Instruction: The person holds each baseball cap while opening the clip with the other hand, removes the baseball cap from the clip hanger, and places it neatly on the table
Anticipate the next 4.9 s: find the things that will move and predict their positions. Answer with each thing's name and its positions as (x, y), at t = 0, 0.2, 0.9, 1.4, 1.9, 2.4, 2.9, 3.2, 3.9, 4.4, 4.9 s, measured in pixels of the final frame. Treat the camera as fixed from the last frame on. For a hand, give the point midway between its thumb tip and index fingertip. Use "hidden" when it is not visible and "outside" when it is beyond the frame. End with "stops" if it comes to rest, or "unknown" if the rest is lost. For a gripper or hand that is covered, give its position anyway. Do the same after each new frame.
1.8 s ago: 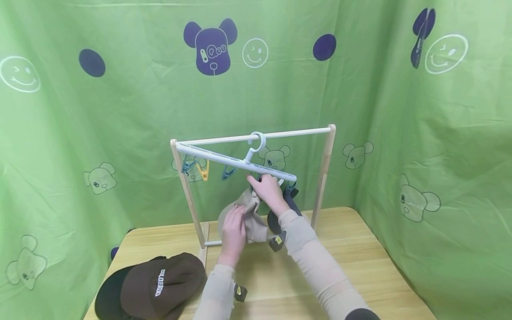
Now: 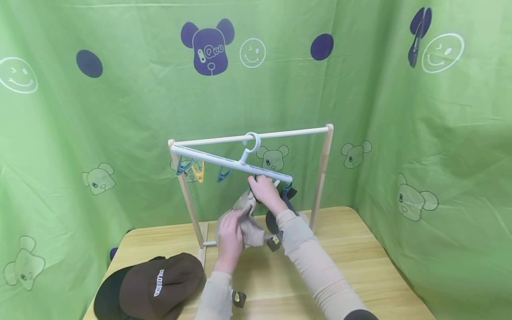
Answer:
beige baseball cap: (242, 220) (243, 222) (241, 223) (238, 225) (234, 228) (229, 230) (224, 233) (221, 236) (215, 241) (209, 245) (202, 252)
left hand: (253, 214) (253, 215) (251, 217) (248, 219) (244, 221) (240, 223) (237, 226) (234, 229) (227, 233) (222, 236) (218, 239)

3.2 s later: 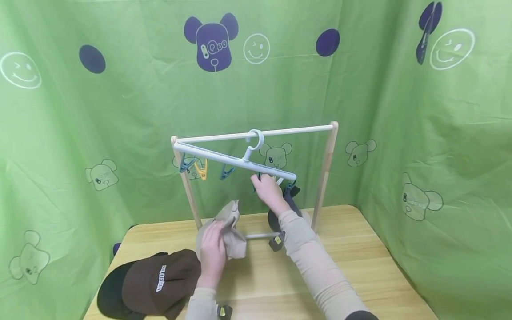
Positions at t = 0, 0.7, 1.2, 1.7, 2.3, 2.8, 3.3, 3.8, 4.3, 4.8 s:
beige baseball cap: (223, 233) (217, 238) (212, 242) (204, 248) (197, 255) (192, 261) (190, 263) (191, 269) (193, 271) (197, 273)
left hand: (236, 226) (229, 230) (225, 233) (220, 236) (213, 242) (208, 247) (208, 251) (214, 254) (218, 258) (223, 261)

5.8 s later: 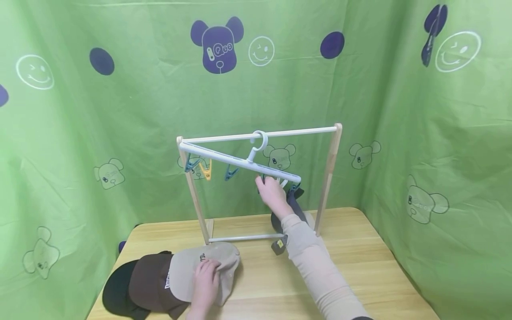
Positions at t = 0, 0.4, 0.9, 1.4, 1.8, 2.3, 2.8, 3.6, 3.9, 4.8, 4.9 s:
left hand: (232, 265) (234, 265) (236, 268) (238, 269) (238, 270) (238, 270) (242, 270) (247, 261) (248, 257) (257, 248) (258, 247)

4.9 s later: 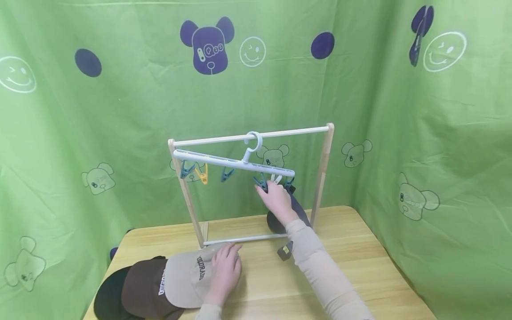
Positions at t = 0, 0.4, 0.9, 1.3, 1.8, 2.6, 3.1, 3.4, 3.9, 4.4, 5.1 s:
navy baseball cap: (289, 212) (289, 212) (289, 212) (289, 212) (289, 212) (286, 213) (282, 217) (282, 219) (280, 221) stops
light blue clip hanger: (244, 165) (244, 165) (244, 165) (245, 166) (245, 166) (241, 166) (237, 168) (234, 169) (228, 170) (224, 171) (224, 171)
left hand: (253, 249) (257, 243) (262, 236) (267, 230) (272, 226) (272, 225) (275, 222) (277, 220) (280, 216) stops
right hand: (273, 189) (283, 191) (299, 188) (302, 187) (298, 185) (298, 185) (295, 187) (292, 189) (286, 191) stops

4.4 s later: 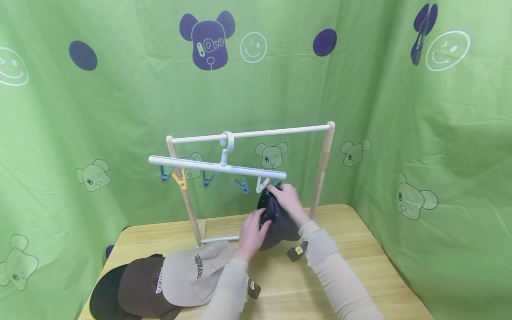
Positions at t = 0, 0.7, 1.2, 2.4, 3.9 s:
navy baseball cap: (277, 220) (276, 222) (267, 222) (249, 222) (249, 225)
left hand: (280, 213) (279, 213) (272, 213) (262, 206) (262, 211)

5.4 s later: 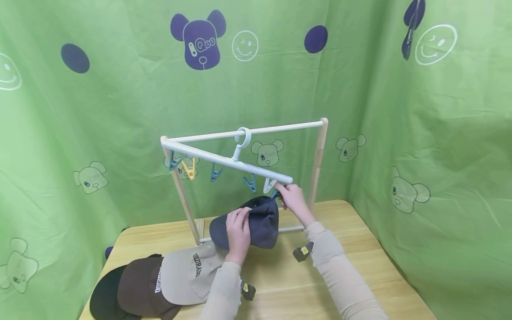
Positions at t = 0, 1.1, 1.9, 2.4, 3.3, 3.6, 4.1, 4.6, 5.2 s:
navy baseball cap: (250, 225) (250, 226) (249, 235) (248, 240) (245, 247) (245, 250) (245, 252) (247, 258) (249, 262)
light blue clip hanger: (234, 163) (247, 161) (255, 158) stops
left hand: (262, 209) (261, 211) (262, 220) (260, 225) (259, 232) (260, 236) (262, 239) (264, 243) (268, 246)
right hand: (289, 190) (298, 190) (303, 191) stops

